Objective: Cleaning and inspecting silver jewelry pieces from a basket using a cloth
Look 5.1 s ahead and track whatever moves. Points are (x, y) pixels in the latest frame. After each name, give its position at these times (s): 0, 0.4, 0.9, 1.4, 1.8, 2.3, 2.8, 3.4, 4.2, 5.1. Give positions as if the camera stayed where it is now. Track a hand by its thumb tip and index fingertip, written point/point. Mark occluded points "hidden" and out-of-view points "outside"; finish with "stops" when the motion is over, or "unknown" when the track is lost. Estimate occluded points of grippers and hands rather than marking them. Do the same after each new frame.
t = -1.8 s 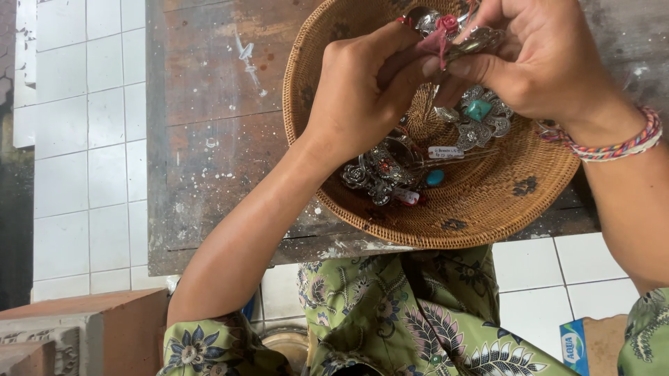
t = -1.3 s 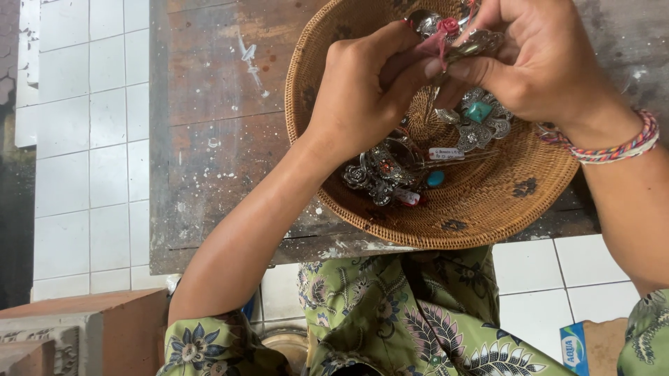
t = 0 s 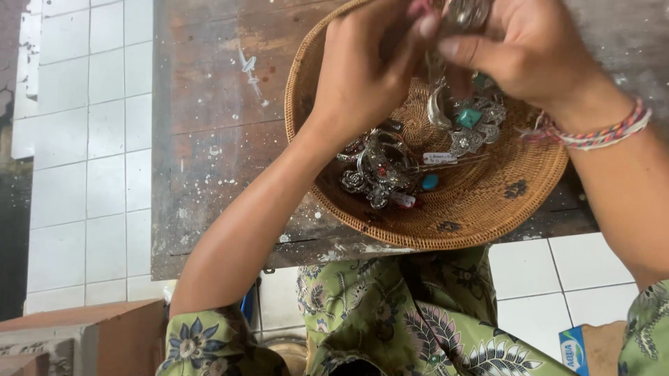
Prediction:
pink polishing cloth: (416, 13) (408, 45) (418, 56) (416, 36) (417, 34) (412, 44) (412, 44) (414, 36) (411, 34) (409, 32)
ornate two-pronged silver hairpin: (465, 15) (444, 36) (447, 50) (455, 28) (457, 21) (451, 32) (442, 41) (466, 13) (472, 8) outside
left hand: (434, 23)/(417, 48) (430, 43)/(393, 70) (438, 51)/(395, 83) (435, 52)/(401, 73) (435, 50)/(424, 61) (436, 56)/(412, 73) (436, 57)/(401, 80) (426, 53)/(420, 57) (430, 49)/(392, 70) (429, 46)/(411, 69)
right hand: (433, 47)/(440, 40) (432, 62)/(434, 73) (430, 78)/(438, 75) (440, 50)/(451, 53) (445, 40)/(454, 37) (445, 49)/(441, 39) (432, 69)/(428, 59) (453, 35)/(464, 24) (462, 27)/(472, 3) (475, 8)/outside

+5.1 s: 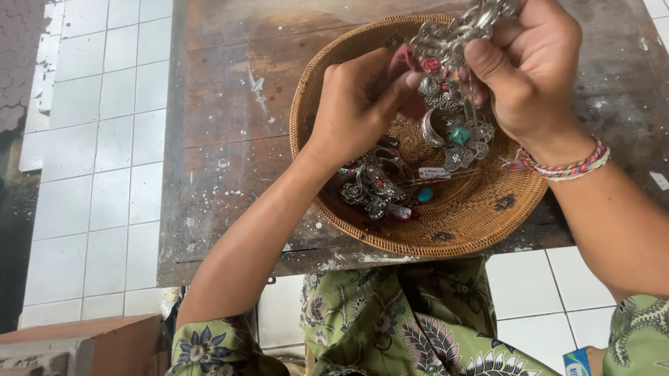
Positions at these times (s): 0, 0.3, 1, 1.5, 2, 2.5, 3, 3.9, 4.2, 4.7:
pink polishing cloth: (403, 63) (398, 66) (390, 59) (388, 53) (393, 42) (428, 50) (407, 83) (399, 87) (399, 70) (418, 74)
ornate two-pronged silver hairpin: (460, 33) (433, 71) (456, 58) (434, 70) (434, 64) (453, 85) (436, 80) (420, 71) (411, 61) (442, 52)
left hand: (421, 75)/(405, 94) (418, 73)/(398, 96) (367, 32)/(397, 59) (380, 45)/(384, 90) (383, 47)/(393, 66) (387, 63)/(436, 56) (425, 78)/(400, 80) (414, 74)/(412, 70) (424, 69)/(386, 91) (410, 96)/(431, 39)
right hand: (460, 44)/(477, 29) (423, 97)/(429, 76) (467, 48)/(481, 37) (454, 69)/(450, 75) (458, 68)/(446, 72) (463, 67)/(451, 67) (438, 74)/(438, 88) (432, 78)/(444, 115) (418, 96)/(421, 114) (439, 61)/(448, 97)

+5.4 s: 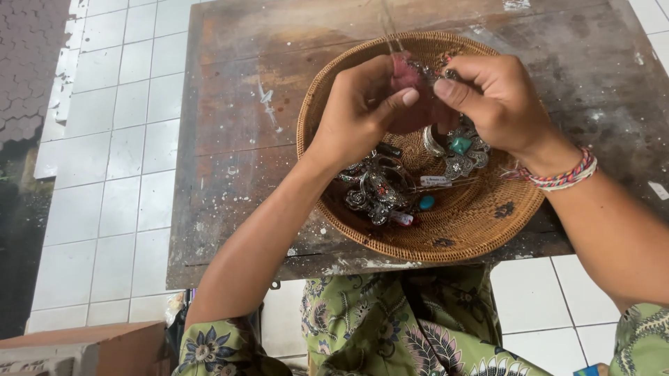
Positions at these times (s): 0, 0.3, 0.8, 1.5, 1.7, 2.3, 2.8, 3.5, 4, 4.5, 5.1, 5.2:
pink polishing cloth: (409, 89) (412, 118) (401, 113) (360, 76) (356, 65) (335, 52) (427, 69) (409, 89) (405, 93) stops
ornate two-pronged silver hairpin: (429, 73) (420, 87) (414, 89) (405, 115) (408, 108) (412, 88) (453, 78) (438, 85) (436, 87) (438, 93) (442, 83) (442, 87)
left hand: (417, 95)/(420, 82) (420, 80)/(409, 108) (422, 85)/(410, 106) (352, 33)/(360, 69) (342, 24)/(355, 51) (306, 18)/(326, 31) (427, 114)/(431, 71) (420, 95)/(418, 86) (418, 105)/(418, 88) (421, 103)/(414, 97) (422, 95)/(393, 102) (422, 98)/(401, 87)
right hand: (432, 89)/(441, 119) (425, 111)/(430, 127) (417, 118)/(421, 133) (413, 125)/(438, 142) (415, 116)/(440, 135) (435, 98)/(443, 119) (436, 94)/(443, 119) (426, 105)/(423, 119) (430, 97)/(432, 120) (425, 110)/(428, 127) (430, 102)/(434, 117) (429, 100)/(437, 117)

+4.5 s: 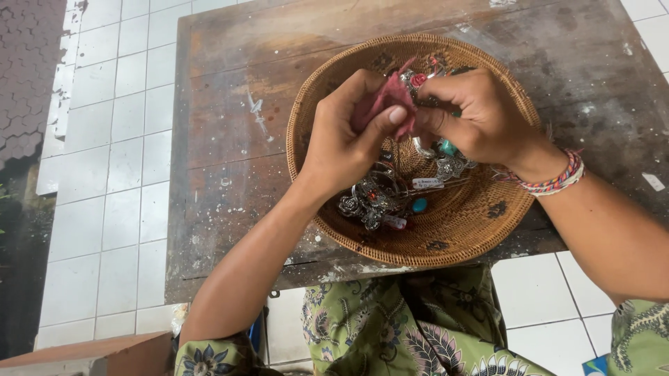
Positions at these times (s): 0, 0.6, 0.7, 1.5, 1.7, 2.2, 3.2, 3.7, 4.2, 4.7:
pink polishing cloth: (389, 101) (384, 95) (385, 98) (384, 108) (382, 109) stops
left hand: (405, 110)/(398, 104) (405, 103)/(377, 109) (405, 105)/(385, 94) (411, 119)/(400, 84) (410, 117)/(401, 84) (407, 119)/(396, 102) (408, 117)/(395, 111) (404, 117)/(404, 98) (403, 117)/(403, 99) (402, 118)/(405, 103)

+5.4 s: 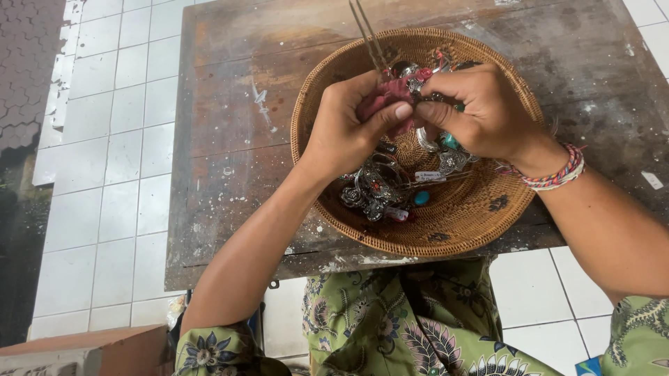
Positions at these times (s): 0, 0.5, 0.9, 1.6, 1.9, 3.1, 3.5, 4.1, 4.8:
pink polishing cloth: (386, 101) (384, 98) (377, 95) (343, 69) (327, 56) (376, 86) (379, 90) (383, 91) (398, 85)
ornate two-pronged silver hairpin: (416, 92) (416, 99) (411, 103) (391, 116) (393, 114) (420, 101) (415, 99) (417, 108) (422, 105)
left hand: (412, 107)/(406, 109) (412, 100)/(398, 105) (405, 95)/(389, 116) (353, 56)/(363, 71) (334, 35)/(343, 59) (397, 90)/(399, 92) (408, 95)/(404, 98) (391, 82)/(399, 85) (369, 98)/(405, 62)
right hand: (412, 109)/(418, 123) (410, 119)/(423, 130) (405, 123)/(410, 125) (405, 134)/(432, 142) (405, 130)/(428, 142) (419, 99)/(431, 115) (416, 127)/(410, 119) (411, 116)/(423, 123) (414, 103)/(431, 117)

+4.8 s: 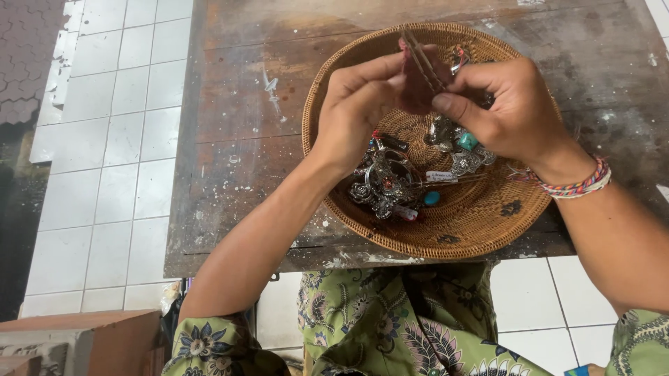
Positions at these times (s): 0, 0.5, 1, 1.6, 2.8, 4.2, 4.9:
pink polishing cloth: (420, 79) (419, 79) (410, 87) (421, 92) (421, 91) (389, 67) (430, 97)
ornate two-pronged silver hairpin: (441, 102) (442, 98) (442, 101) (439, 110) (456, 107) (443, 89) (454, 83)
left hand: (389, 92)/(429, 56) (422, 87)/(430, 52) (396, 89)/(423, 65) (422, 87)/(418, 92) (418, 82)/(421, 85) (387, 55)/(397, 67) (423, 114)/(425, 118)
right hand: (434, 100)/(449, 115) (434, 99)/(440, 110) (435, 98)/(442, 109) (424, 113)/(419, 114) (425, 135)/(428, 116) (435, 111)/(446, 102) (440, 101)/(440, 79)

